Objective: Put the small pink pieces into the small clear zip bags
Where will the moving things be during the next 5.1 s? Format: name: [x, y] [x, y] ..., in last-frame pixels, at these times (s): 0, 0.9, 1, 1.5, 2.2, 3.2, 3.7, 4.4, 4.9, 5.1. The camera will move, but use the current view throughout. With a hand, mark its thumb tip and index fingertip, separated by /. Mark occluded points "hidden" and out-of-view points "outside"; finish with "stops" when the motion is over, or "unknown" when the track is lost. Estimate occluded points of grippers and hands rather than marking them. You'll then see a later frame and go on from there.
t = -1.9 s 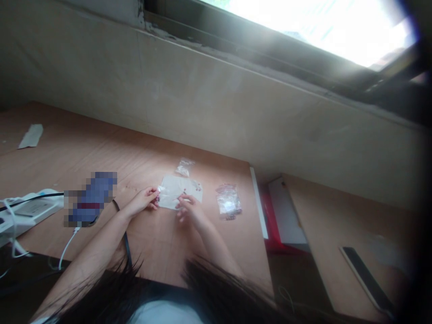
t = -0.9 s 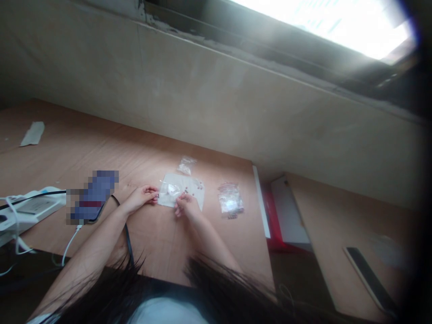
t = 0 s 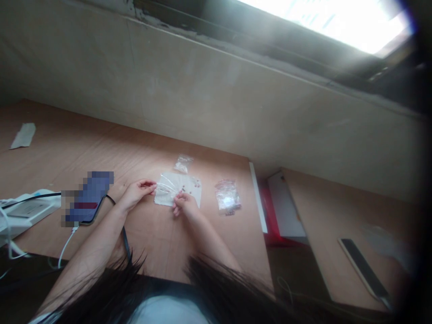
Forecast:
small clear zip bag: [166, 190] [170, 186] [172, 187] [172, 189] [173, 187] [174, 187] [182, 192] [184, 204] [183, 209] [179, 211]
left hand: [159, 187]/[158, 185] [167, 179]/[165, 179] [169, 182]/[167, 182] [177, 190]/[173, 192] [175, 190]/[172, 188] [176, 189]/[170, 191] [171, 182]/[172, 183] [183, 192]/[180, 196] [183, 193]/[180, 199] [184, 193]/[180, 200]
right hand: [173, 198]/[177, 199] [175, 197]/[177, 199] [175, 197]/[177, 199] [175, 198]/[177, 200] [175, 198]/[177, 200] [177, 197]/[178, 199] [195, 190]/[194, 190] [194, 193]/[194, 197] [189, 193]/[189, 198] [185, 193]/[186, 197]

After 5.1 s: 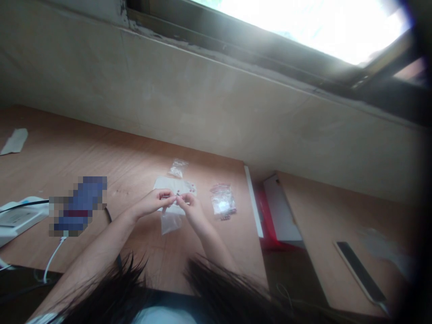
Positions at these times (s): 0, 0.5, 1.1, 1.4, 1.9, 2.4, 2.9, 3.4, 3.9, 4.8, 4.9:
small clear zip bag: [171, 217] [175, 214] [174, 212] [172, 205] [178, 167] stops
small clear zip bag: hidden hidden hidden hidden hidden [220, 192] [222, 199] [187, 200] [184, 202] [177, 210] [177, 210]
left hand: [177, 198]/[172, 206] [175, 197]/[168, 204] [170, 193]/[164, 201] [163, 185]/[163, 192] [159, 192]/[159, 197] [158, 192]/[158, 198] [157, 194]/[156, 200] [176, 198]/[180, 195] [179, 205]/[181, 205] [180, 209]/[177, 214] [180, 211]/[177, 214]
right hand: [178, 198]/[179, 202] [182, 197]/[184, 202] [180, 205]/[182, 209] [178, 202]/[180, 205] [184, 167]/[185, 166] [212, 193]/[216, 188] [225, 211]/[222, 210] [199, 209]/[197, 210] [191, 206]/[190, 207] [179, 204]/[176, 211] [179, 205]/[176, 211]

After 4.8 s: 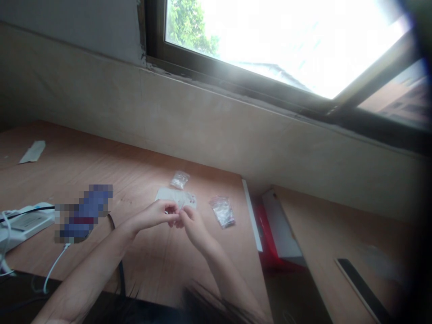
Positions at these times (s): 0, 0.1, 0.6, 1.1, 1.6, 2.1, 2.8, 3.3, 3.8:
small clear zip bag: [179, 217] [179, 217] [180, 218] [177, 216] [179, 218] [179, 218] [176, 210] [176, 210] [169, 212]
left hand: [182, 216]/[178, 221] [182, 217]/[179, 221] [181, 212]/[180, 219] [180, 210]/[178, 217] [181, 213]/[181, 217] [180, 213]/[178, 217] [174, 204]/[170, 207] [173, 208]/[166, 212] [163, 207]/[165, 212]

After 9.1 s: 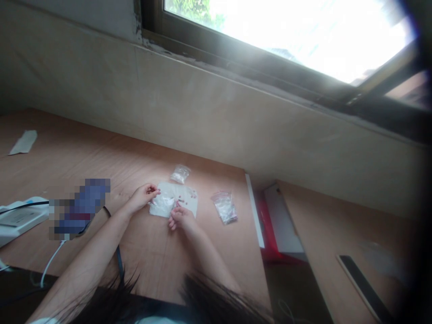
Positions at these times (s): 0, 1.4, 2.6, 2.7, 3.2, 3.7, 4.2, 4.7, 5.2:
small clear zip bag: [164, 202] [165, 201] [165, 202] [166, 201] [165, 201] [170, 199] [174, 201] [184, 199] [176, 206]
left hand: [161, 191]/[158, 192] [165, 189]/[160, 192] [164, 191]/[160, 190] [163, 190]/[160, 189] [162, 190]/[161, 189] [162, 197]/[158, 197] [166, 197]/[164, 195] [172, 204]/[170, 203] [168, 199]/[165, 199]
right hand: [171, 213]/[172, 214] [172, 212]/[172, 215] [172, 212]/[172, 214] [172, 212]/[172, 214] [173, 212]/[173, 215] [187, 203]/[184, 204] [190, 207]/[188, 199] [178, 205]/[175, 205] [194, 203]/[194, 199]

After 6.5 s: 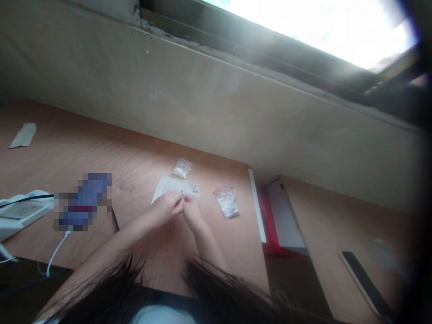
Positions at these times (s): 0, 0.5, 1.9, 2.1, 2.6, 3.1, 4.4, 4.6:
small clear zip bag: [181, 200] [175, 192] [171, 192] [172, 191] [175, 188] [175, 188] [178, 194] [180, 199]
left hand: [182, 203]/[183, 206] [171, 186]/[171, 190] [169, 189]/[164, 196] [170, 188]/[164, 196] [170, 189]/[166, 196] [169, 192]/[165, 198] [172, 185]/[174, 188] [177, 186]/[176, 191]
right hand: [177, 201]/[175, 203] [177, 200]/[174, 191] [173, 198]/[170, 193] [171, 195]/[170, 200] [171, 192]/[168, 194] [171, 193]/[169, 197] [184, 190]/[186, 186] [189, 189]/[189, 189]

